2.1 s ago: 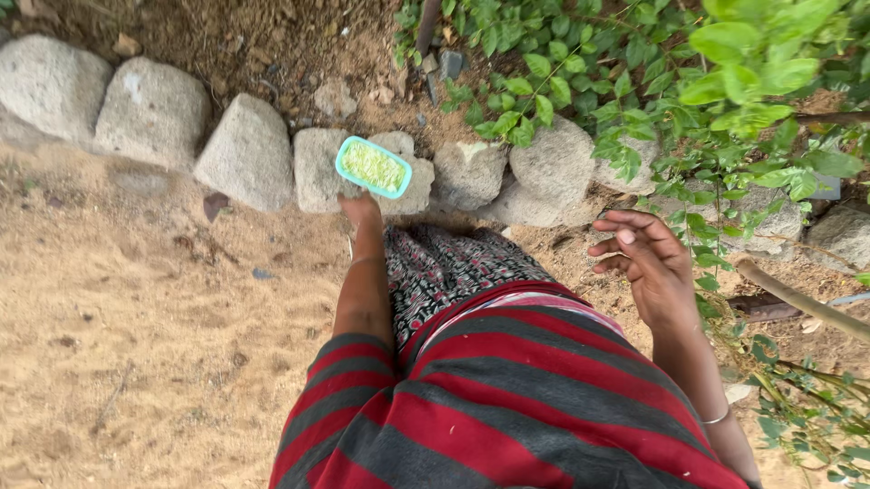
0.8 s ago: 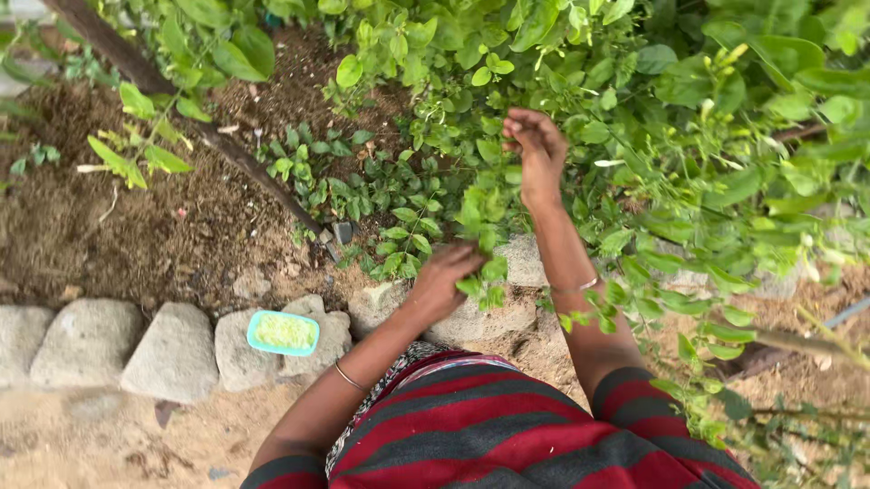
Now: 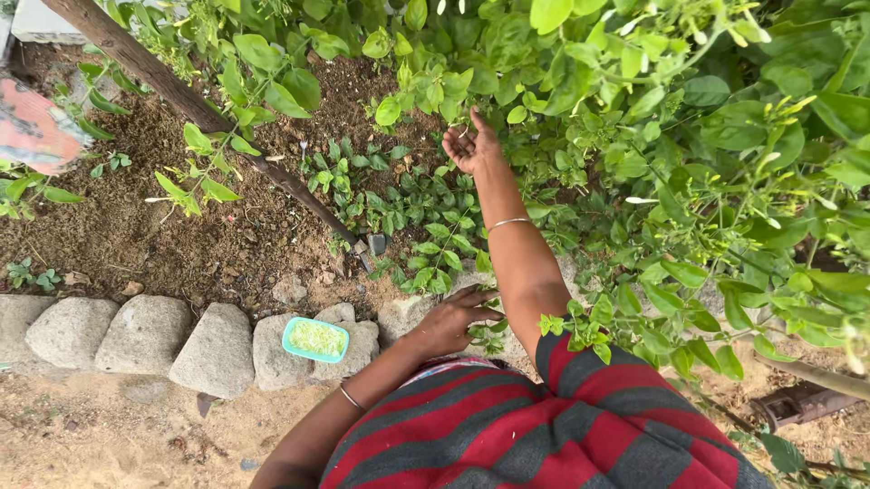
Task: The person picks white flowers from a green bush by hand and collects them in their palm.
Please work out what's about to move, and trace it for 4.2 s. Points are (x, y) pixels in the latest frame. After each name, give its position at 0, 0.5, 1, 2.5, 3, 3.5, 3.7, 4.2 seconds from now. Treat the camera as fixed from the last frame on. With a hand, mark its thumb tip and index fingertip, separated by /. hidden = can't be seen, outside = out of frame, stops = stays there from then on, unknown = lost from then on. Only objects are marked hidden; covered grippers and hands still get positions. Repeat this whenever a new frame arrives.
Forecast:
bunch of white flower buds: (459, 134) (477, 143) (500, 173) (302, 291) (288, 294) (318, 299) (384, 302) (535, 310)
left hand: (466, 334)/(501, 317) (460, 248)/(468, 238) (484, 166)/(490, 163) (167, 209)/(149, 192) (181, 229)/(173, 219) (245, 270)/(241, 262) (345, 311)/(346, 294) (509, 309)/(519, 289)
right hand: (475, 108)/(459, 130) (482, 129)/(476, 134) (509, 166)/(503, 161) (309, 280)/(282, 276) (293, 287)/(273, 275) (323, 289)/(302, 280) (364, 271)/(341, 276) (550, 288)/(532, 289)

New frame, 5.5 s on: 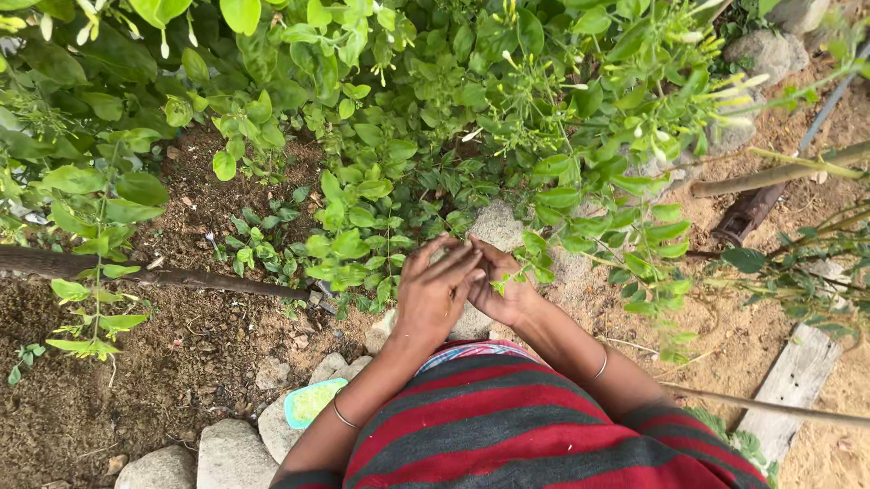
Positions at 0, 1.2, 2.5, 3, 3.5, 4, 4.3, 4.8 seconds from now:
bunch of white flower buds: hidden hidden hidden hidden (474, 191) (464, 225) (460, 209) (460, 221)
left hand: (470, 273)/(477, 252) (496, 251)/(493, 213) (426, 162)/(426, 154) (437, 166)/(442, 164) (437, 173)/(441, 167) (438, 173)/(433, 160) (436, 179)/(428, 156) (435, 180)/(429, 156)
right hand: (476, 248)/(458, 240) (518, 221)/(499, 226) (477, 189)/(471, 181) (485, 187)/(486, 183) (480, 157)/(464, 156) (472, 204)/(454, 201) (474, 155)/(438, 181) (451, 188)/(444, 197)

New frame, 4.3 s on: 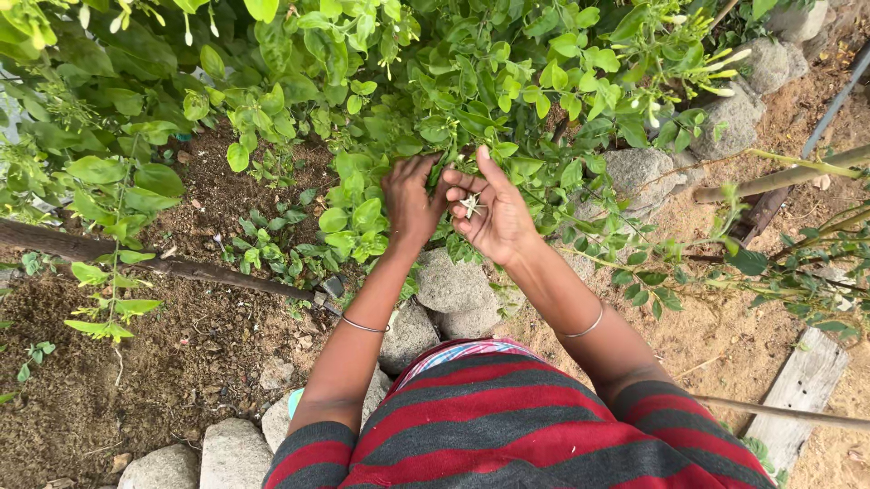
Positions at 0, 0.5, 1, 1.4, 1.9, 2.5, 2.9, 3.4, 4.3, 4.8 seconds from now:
bunch of white flower buds: (470, 205) (470, 218) (507, 260) hidden hidden hidden hidden (498, 203) (493, 242) (491, 261)
left hand: (445, 178)/(438, 155) (445, 178)/(439, 155) (465, 163)/(456, 141) (522, 143)/(513, 124) (566, 124)/(544, 109) (435, 26)/(461, 15) (466, 108)/(467, 93) (405, 158)/(397, 163) (391, 169)/(387, 162) (374, 166)/(370, 163)
right hand: (484, 152)/(449, 177) (461, 184)/(453, 194) (515, 236)/(498, 244) (637, 106)/(613, 128) (508, 49)/(478, 47) (494, 79)/(475, 75) (492, 149)/(484, 140) (503, 179)/(476, 178) (463, 219)/(447, 205) (485, 232)/(478, 238)

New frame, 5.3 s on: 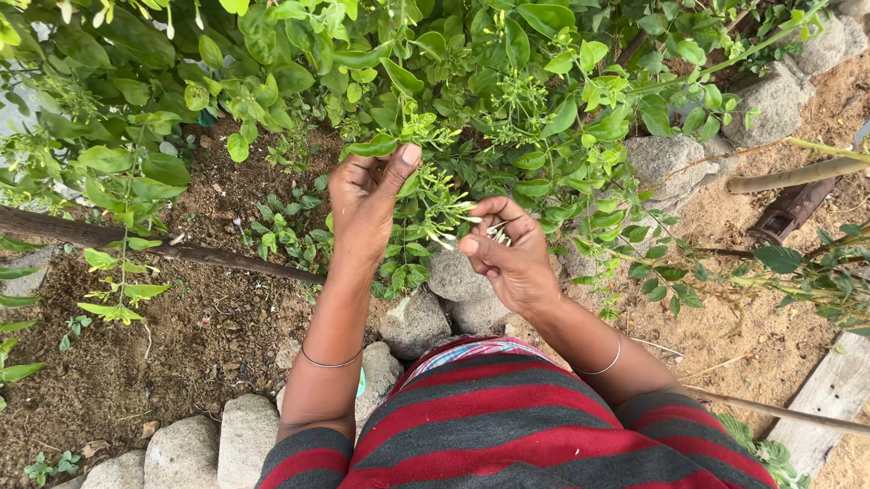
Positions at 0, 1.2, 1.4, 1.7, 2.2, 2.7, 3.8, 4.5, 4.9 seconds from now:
bunch of white flower buds: (498, 234) (489, 259) (487, 263) (479, 258) (515, 276) (550, 294) hidden hidden hidden
left hand: (411, 154)/(404, 145) (411, 149)/(408, 142) (429, 152)/(424, 146) (448, 158)/(443, 154) (434, 152)/(430, 144) (461, 119)/(457, 91) (442, 141)/(432, 131) (451, 151)/(440, 141) (446, 159)/(435, 149)
right hand: (471, 241)/(476, 215) (500, 238)/(494, 232) (491, 235)/(471, 240) (477, 217)/(439, 237) (472, 279)/(462, 287) (544, 267)/(529, 289) (475, 174)/(489, 176) (502, 162)/(486, 171) (484, 173)/(480, 172)

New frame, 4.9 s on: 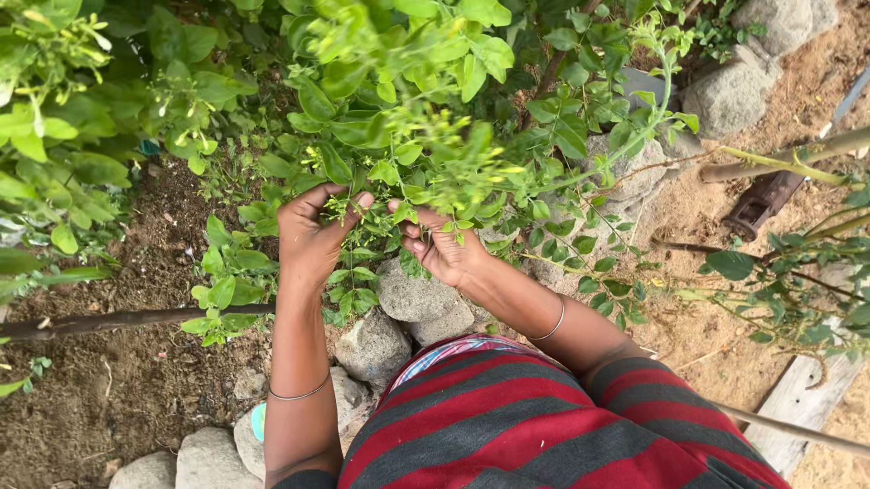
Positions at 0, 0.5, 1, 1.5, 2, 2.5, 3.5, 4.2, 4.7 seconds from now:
bunch of white flower buds: hidden (434, 295) (377, 339) hidden hidden hidden (367, 209) (356, 216) (337, 192)
left hand: (369, 200)/(359, 190) (369, 198)/(359, 177) (265, 238)/(233, 181) (189, 242)/(165, 204) (204, 34)/outside (120, 80)/outside outside (170, 60)/(133, 17) (199, 125)/(157, 103)
right hand: (414, 208)/(411, 207) (410, 284)/(395, 276) (335, 310)/(356, 327) (306, 280)/(322, 305) (339, 147)/(344, 176) (349, 142)/(360, 170) (338, 162)/(349, 188) (323, 169)/(334, 197) (301, 139)/(313, 168)

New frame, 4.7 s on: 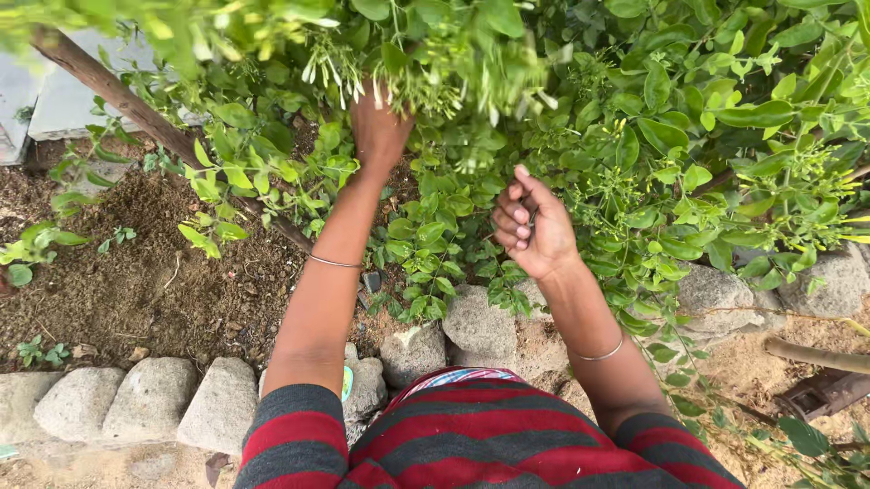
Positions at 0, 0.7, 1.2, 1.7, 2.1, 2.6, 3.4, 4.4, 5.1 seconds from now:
bunch of white flower buds: (530, 224) hidden hidden hidden (472, 195) (464, 170) hidden (536, 268) (514, 176)
left hand: (409, 108)/(391, 78) (400, 84)/(401, 66) (400, 76)/(413, 72) (411, 86)/(419, 66) (408, 93)/(419, 71) (402, 94)/(413, 75) (374, 116)/(390, 88) (464, 135)/(457, 88) (466, 103)/(461, 99)
right hand: (525, 167)/(521, 195) (468, 110)/(465, 110) (464, 113)/(483, 98) (471, 133)/(478, 127) (469, 159)/(452, 161) (455, 138)/(447, 139) (459, 102)/(461, 109) (534, 230)/(522, 241) (508, 137)/(488, 142)

